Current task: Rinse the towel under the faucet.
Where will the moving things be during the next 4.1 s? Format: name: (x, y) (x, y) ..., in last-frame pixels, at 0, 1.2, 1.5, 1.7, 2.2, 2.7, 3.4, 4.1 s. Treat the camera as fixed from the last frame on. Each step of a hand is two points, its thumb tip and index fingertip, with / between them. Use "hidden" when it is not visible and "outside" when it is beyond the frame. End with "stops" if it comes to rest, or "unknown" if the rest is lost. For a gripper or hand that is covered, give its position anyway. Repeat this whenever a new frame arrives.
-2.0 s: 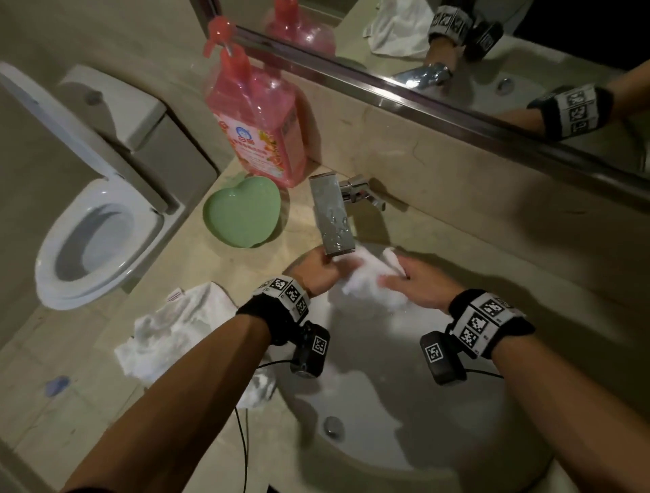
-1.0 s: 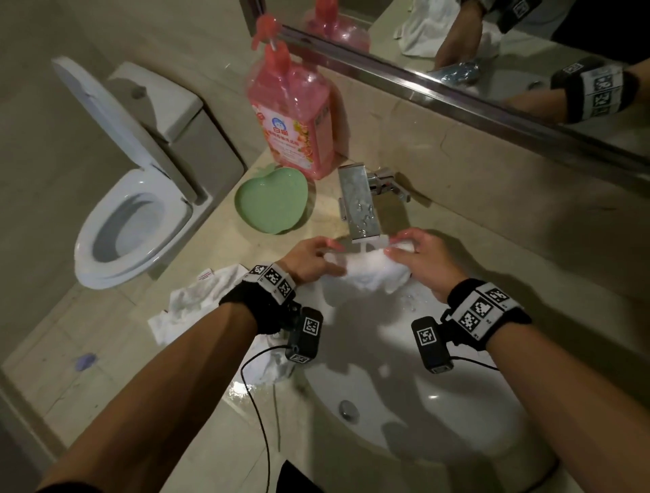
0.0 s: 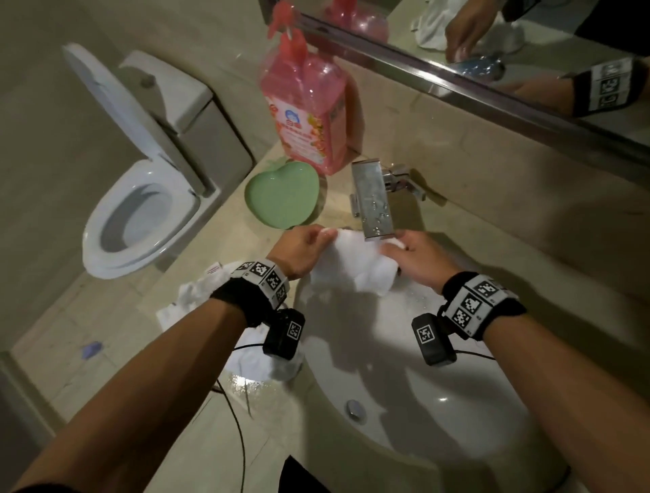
small white towel: (355, 263) (400, 262) (388, 259) (390, 259) (391, 254) (371, 256) (401, 267) (357, 258)
left hand: (333, 230)/(324, 252) (384, 262)/(389, 244) (378, 262)/(374, 251) (394, 273)/(391, 268) (385, 269)/(393, 256) (361, 272)/(370, 237) (397, 264)/(389, 247) (330, 243)/(323, 241)
right hand: (380, 245)/(375, 245) (393, 284)/(399, 254) (381, 275)/(390, 269) (388, 266)/(396, 264) (396, 266)/(392, 247) (368, 267)/(371, 244) (418, 266)/(406, 251) (390, 246)/(380, 246)

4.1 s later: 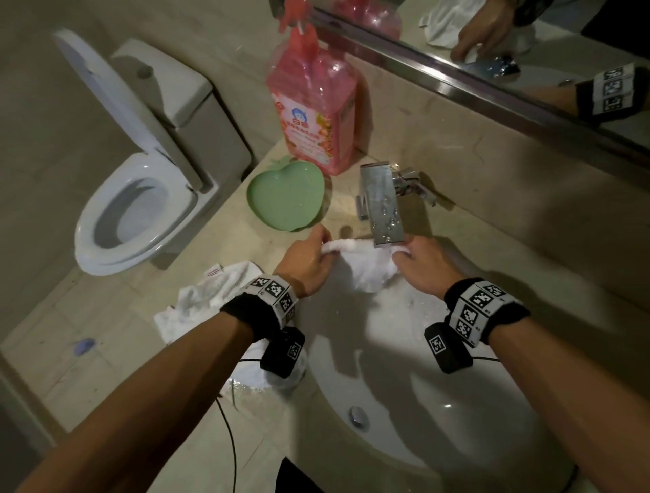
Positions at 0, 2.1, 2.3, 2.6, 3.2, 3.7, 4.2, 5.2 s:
small white towel: (364, 263) (397, 263) (394, 262) (384, 261) (393, 269) (397, 259) (361, 269) (402, 277)
right hand: (397, 252)/(387, 251) (396, 275)/(398, 265) (400, 274)/(392, 262) (390, 271)/(373, 247) (405, 277)/(404, 259) (405, 261)/(416, 242) (368, 248)/(368, 252) (407, 261)/(404, 263)

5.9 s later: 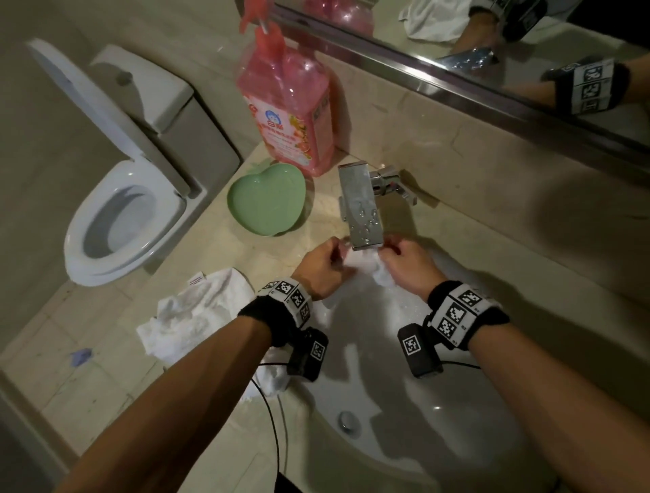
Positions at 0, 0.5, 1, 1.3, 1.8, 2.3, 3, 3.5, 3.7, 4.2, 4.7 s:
small white towel: (366, 267) (357, 264) (382, 275) (377, 266) (375, 265) (379, 266) (378, 267) (373, 265) (362, 259) (378, 262) (387, 265)
left hand: (355, 268)/(342, 256) (356, 273)/(349, 260) (369, 262)/(374, 247) (372, 260)/(372, 258) (370, 304)/(369, 258) (374, 272)/(376, 257) (370, 273)/(368, 261) (359, 277)/(346, 257) (347, 263)/(348, 264) (377, 258)/(379, 254) (391, 267)/(386, 257)
right hand: (380, 248)/(376, 253) (352, 262)/(357, 264) (398, 259)/(387, 258) (358, 294)/(381, 242) (379, 270)/(380, 250) (364, 287)/(377, 256) (372, 283)/(378, 273) (368, 279)/(378, 245) (352, 273)/(362, 247) (381, 272)/(383, 241) (389, 262)/(389, 244)

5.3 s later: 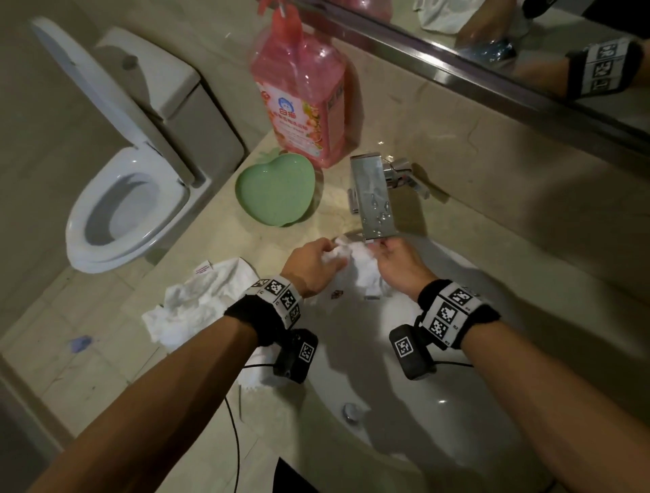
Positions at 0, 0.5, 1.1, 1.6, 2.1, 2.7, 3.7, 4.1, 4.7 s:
small white towel: (359, 266) (386, 259) (403, 262) (360, 264) (366, 258) (400, 271) (382, 256) (386, 259) (392, 262)
left hand: (347, 256)/(333, 254) (337, 244)/(342, 245) (374, 241)/(381, 250) (334, 236)/(328, 242) (357, 259)/(363, 265) (388, 263)/(380, 257) (380, 282)/(379, 248) (378, 255)/(372, 257) (390, 262)/(385, 263)
right hand: (371, 242)/(366, 258) (408, 252)/(405, 259) (424, 252)/(428, 253) (385, 260)/(386, 247) (375, 272)/(365, 258) (414, 261)/(402, 259) (396, 263)/(388, 245) (374, 287)/(385, 267) (386, 275)/(388, 259)

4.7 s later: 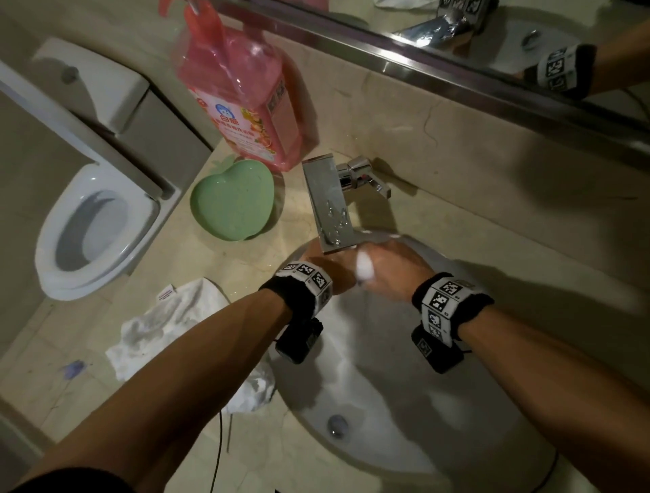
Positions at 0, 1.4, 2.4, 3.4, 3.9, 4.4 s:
small white towel: (364, 265) (370, 277) (348, 284) (355, 272) (355, 259) (360, 262)
left hand: (362, 266)/(357, 266) (343, 259)/(350, 260) (313, 259)/(327, 260) (330, 263)/(339, 247) (344, 266)/(340, 256) (351, 272)/(342, 248)
right hand: (360, 279)/(360, 262) (383, 262)/(374, 262) (385, 293)/(361, 289) (345, 296)/(350, 245) (345, 281)/(353, 264) (361, 274)/(357, 253)

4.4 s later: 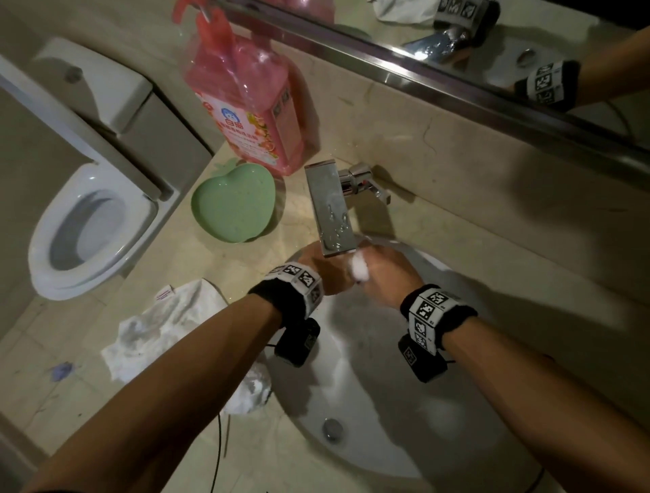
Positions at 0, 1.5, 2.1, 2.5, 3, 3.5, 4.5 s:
small white towel: (359, 266) (347, 270) (342, 274) (354, 271) (346, 267) (363, 273) (325, 283)
left hand: (349, 276)/(340, 252) (333, 269)/(345, 259) (316, 274)/(317, 251) (340, 266)/(345, 251) (328, 259)/(333, 255) (330, 261)/(334, 260) (288, 256)/(281, 271)
right hand: (359, 279)/(356, 257) (336, 280)/(352, 261) (355, 261)/(347, 248) (387, 268)/(376, 253) (340, 279)/(342, 264) (376, 253)/(374, 260) (347, 262)/(342, 256)

